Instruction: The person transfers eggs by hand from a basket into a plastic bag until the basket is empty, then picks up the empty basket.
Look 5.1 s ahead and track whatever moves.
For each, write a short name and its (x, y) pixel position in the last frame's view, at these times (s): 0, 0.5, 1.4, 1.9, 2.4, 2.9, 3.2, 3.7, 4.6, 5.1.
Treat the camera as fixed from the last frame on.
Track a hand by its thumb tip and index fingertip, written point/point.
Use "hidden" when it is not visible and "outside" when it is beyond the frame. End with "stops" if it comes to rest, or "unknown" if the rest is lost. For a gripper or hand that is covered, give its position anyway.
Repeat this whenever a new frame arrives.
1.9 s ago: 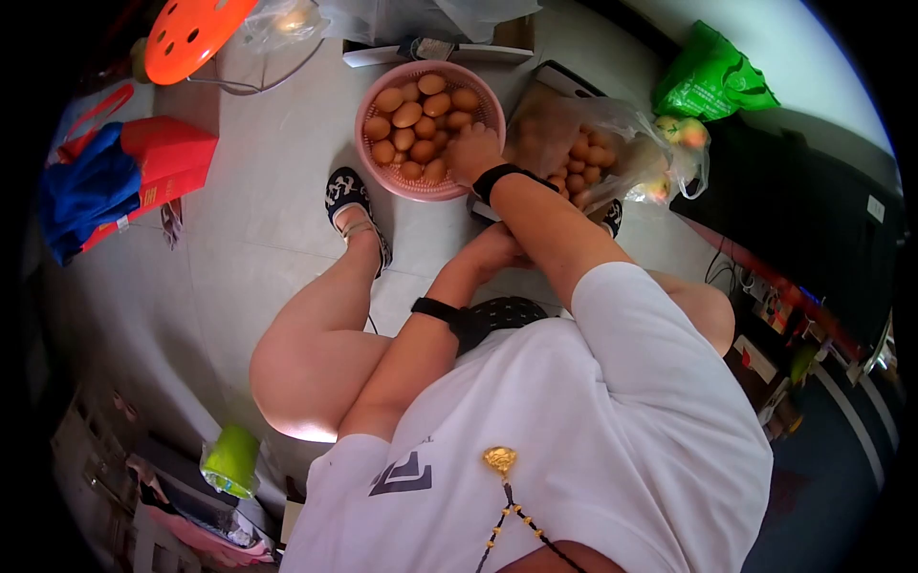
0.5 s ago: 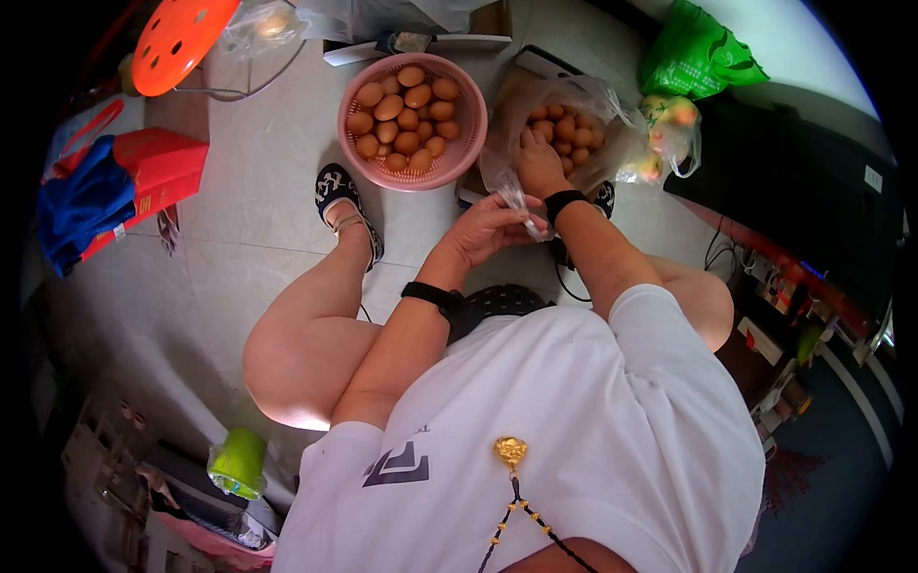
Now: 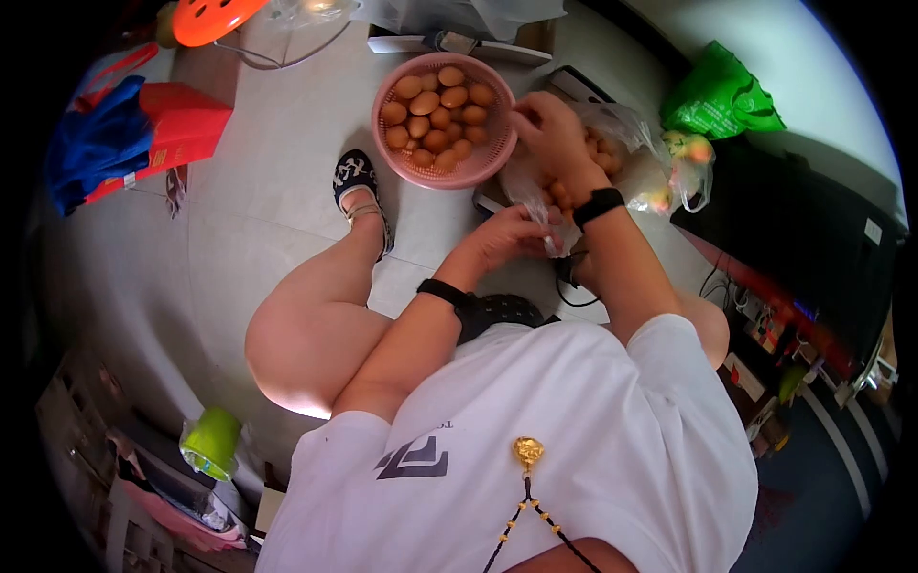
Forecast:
handful of brown eggs: hidden (398, 103) (405, 99) (405, 96) (419, 95) (588, 145) (565, 175) (555, 185) hidden hidden
left hand: (547, 227)/(556, 220) (540, 223)/(546, 217) (537, 218)/(536, 202) (535, 215)/(537, 205) (535, 224)/(542, 220) (542, 221)/(552, 216) (543, 222)/(555, 215) (549, 226)/(561, 222) (548, 231)/(558, 225) (543, 237)/(544, 221)
right hand: (514, 116)/(519, 110) (408, 113)/(394, 91) (398, 123)/(393, 99) (398, 122)/(393, 95) (416, 110)/(417, 82) (598, 148)/(580, 128) (564, 179)/(559, 165) (529, 193)/(530, 183) (464, 139)/(466, 131) (421, 168)/(424, 147)

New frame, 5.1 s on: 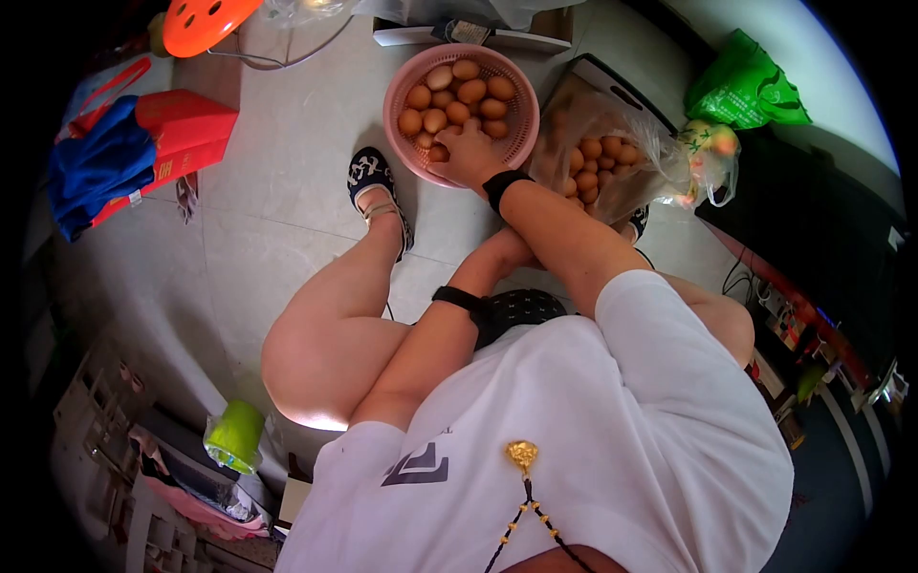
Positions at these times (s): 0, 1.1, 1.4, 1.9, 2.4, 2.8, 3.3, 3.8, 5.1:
clear plastic bag of eggs: (602, 158) (599, 159) (598, 159) (600, 161) (603, 161) (598, 170) (608, 174) (629, 192) (598, 220)
handful of brown eggs: (442, 149) (437, 150) (438, 151) (436, 151) (431, 153) (564, 151) (593, 167) (601, 181) hidden
left hand: (567, 239)/(568, 221) (565, 243)/(565, 221) (563, 239)/(563, 225) (563, 237)/(565, 225) (567, 243)/(568, 232) (569, 239)/(576, 237) (575, 239)/(582, 233) (590, 242)/(593, 239) (555, 240)/(557, 235)
right hand: (438, 167)/(439, 143) (435, 165)/(437, 141) (434, 166)/(436, 141) (438, 166)/(441, 140) (439, 169)/(439, 139) (565, 160)/(558, 140) (584, 169)/(604, 157) (603, 173)/(614, 166) (757, 445)/(750, 437)

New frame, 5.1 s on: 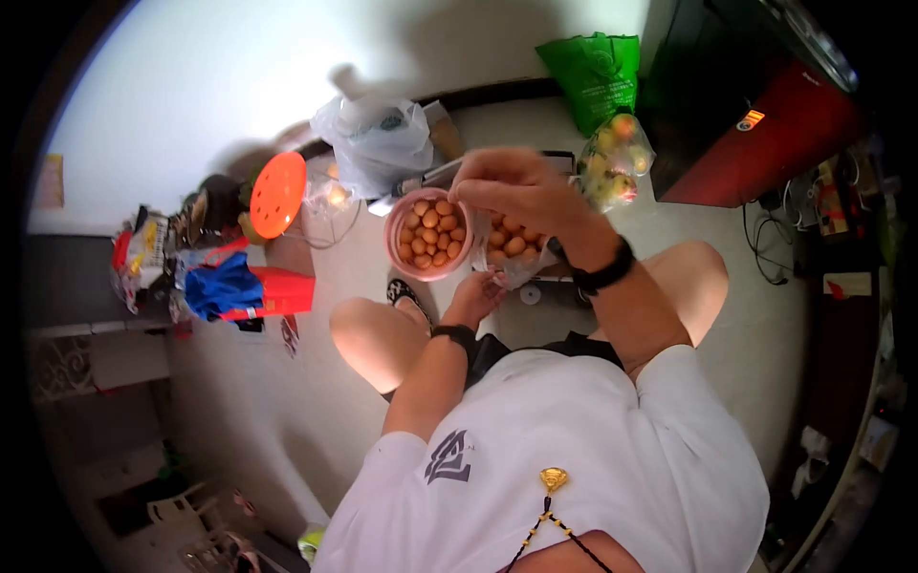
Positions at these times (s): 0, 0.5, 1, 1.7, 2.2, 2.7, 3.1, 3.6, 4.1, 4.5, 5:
clear plastic bag of eggs: (514, 241) (512, 223) (501, 225) (496, 223) (487, 231) (491, 205) (486, 201) (486, 205) (478, 210) (475, 203) (477, 198)
handful of brown eggs: hidden (427, 236) (427, 236) (427, 236) (427, 236) (416, 243) (420, 239) (413, 240) (506, 225) (507, 207) hidden
left hand: (490, 269)/(493, 267) (490, 264)/(494, 260) (488, 265)/(489, 259) (486, 263)/(487, 258) (483, 260)/(487, 258) (474, 262)/(480, 261) (468, 262)/(475, 262) (468, 261)/(474, 262) (467, 250)/(473, 246) (470, 246)/(478, 242) (470, 246)/(479, 242)
right hand: (466, 198)/(460, 202) (438, 506)/(430, 512) (427, 469)/(420, 465) (408, 403)/(400, 394) (386, 221)/(389, 218) (413, 250)/(406, 241) (423, 251)/(412, 243) (415, 246)/(404, 232) (495, 231)/(494, 213) (495, 216)/(496, 198) (492, 205)/(496, 200)

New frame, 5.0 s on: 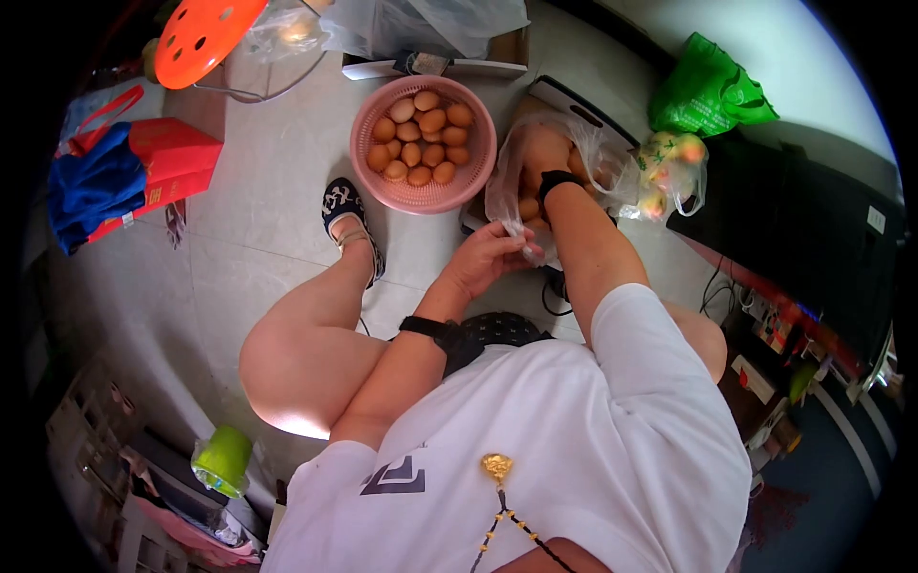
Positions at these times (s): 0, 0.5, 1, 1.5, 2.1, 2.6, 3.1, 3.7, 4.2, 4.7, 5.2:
clear plastic bag of eggs: (556, 175) (549, 175) (554, 173) (556, 174) (546, 181) (548, 179) (544, 182) (551, 186) (552, 182) (552, 185) (548, 193)
handful of brown eggs: (443, 123) (443, 123) (443, 123) (434, 125) (438, 129) (436, 127) (448, 115) (541, 186) (536, 179) hidden hidden
right hand: (524, 145)/(528, 138) (529, 154)/(537, 147) (438, 129)/(440, 117) (429, 126)/(425, 119) (424, 125)/(424, 114) (426, 126)/(420, 121) (446, 127)/(433, 97) (541, 206)/(534, 172) (525, 204)/(520, 177) (530, 205)/(534, 166) (505, 165)/(509, 164)

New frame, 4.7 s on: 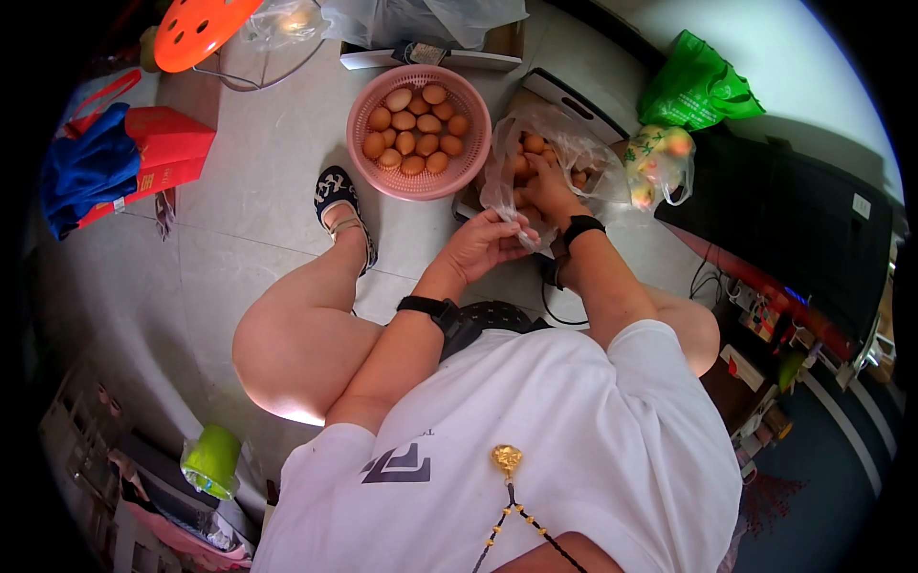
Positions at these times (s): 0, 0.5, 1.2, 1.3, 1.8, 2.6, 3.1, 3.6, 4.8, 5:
clear plastic bag of eggs: (548, 169) (545, 177) (548, 161) (546, 158) (539, 152) (538, 154) (535, 167) (543, 171) (554, 161) (552, 160)
handful of brown eggs: hidden hidden (419, 101) (417, 103) (398, 116) (383, 135) (434, 133) (547, 187) (554, 204) (554, 201)
left hand: (513, 224)/(522, 220) (514, 229)/(521, 223) (508, 234)/(515, 231) (507, 234)/(514, 231) (503, 233)/(510, 231) (501, 216)/(506, 206) (506, 231)/(516, 227) (517, 229)/(525, 224) (531, 236)/(538, 232) (530, 238)/(536, 234)
right hand: (524, 192)/(528, 154) (502, 150)/(506, 149) (425, 113)/(418, 101) (427, 113)/(419, 100) (399, 127)/(396, 112) (372, 157)/(378, 138) (438, 142)/(428, 126) (547, 187)/(541, 183) (536, 218)/(550, 213) (543, 220)/(549, 215)

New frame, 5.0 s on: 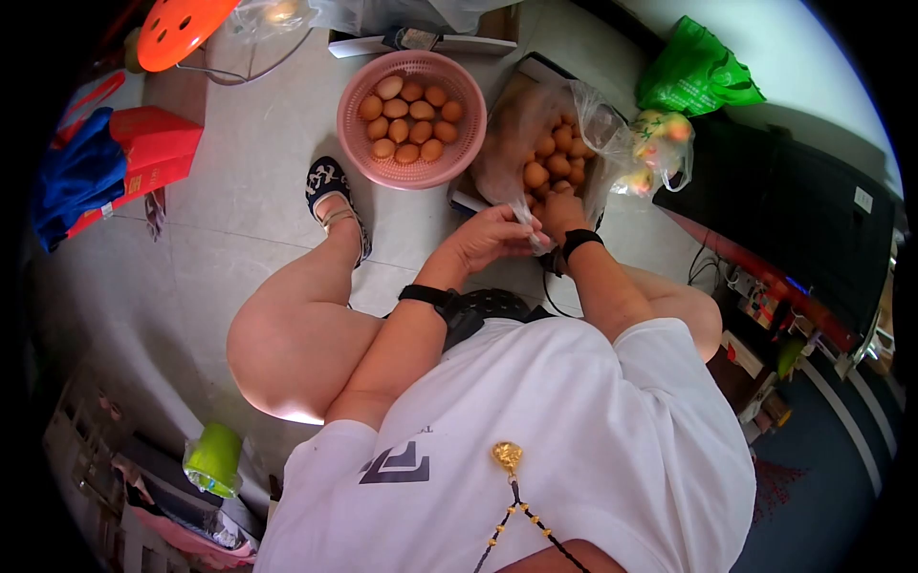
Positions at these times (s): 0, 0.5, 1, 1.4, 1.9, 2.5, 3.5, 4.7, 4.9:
handful of brown eggs: (396, 150) (396, 150) (384, 148) (395, 152) (397, 148) (480, 126) (560, 167) hidden hidden
handful of brown eggs: hidden hidden hidden hidden hidden (433, 129) (433, 129) (424, 135) (420, 144)
left hand: (529, 227)/(536, 222) (523, 227)/(533, 223) (517, 227)/(520, 213) (516, 231)/(517, 212) (514, 226)/(516, 209) (512, 226)/(518, 224) (519, 223)/(526, 218) (511, 225)/(520, 217) (510, 223)/(518, 216)
right hand: (541, 207)/(547, 201) (459, 134)/(454, 127) (385, 152)/(368, 149) (388, 162)/(388, 154) (387, 165)/(384, 155) (485, 126)/(465, 103) (548, 180)/(554, 166) (422, 151)/(418, 145) (419, 154)/(416, 146)

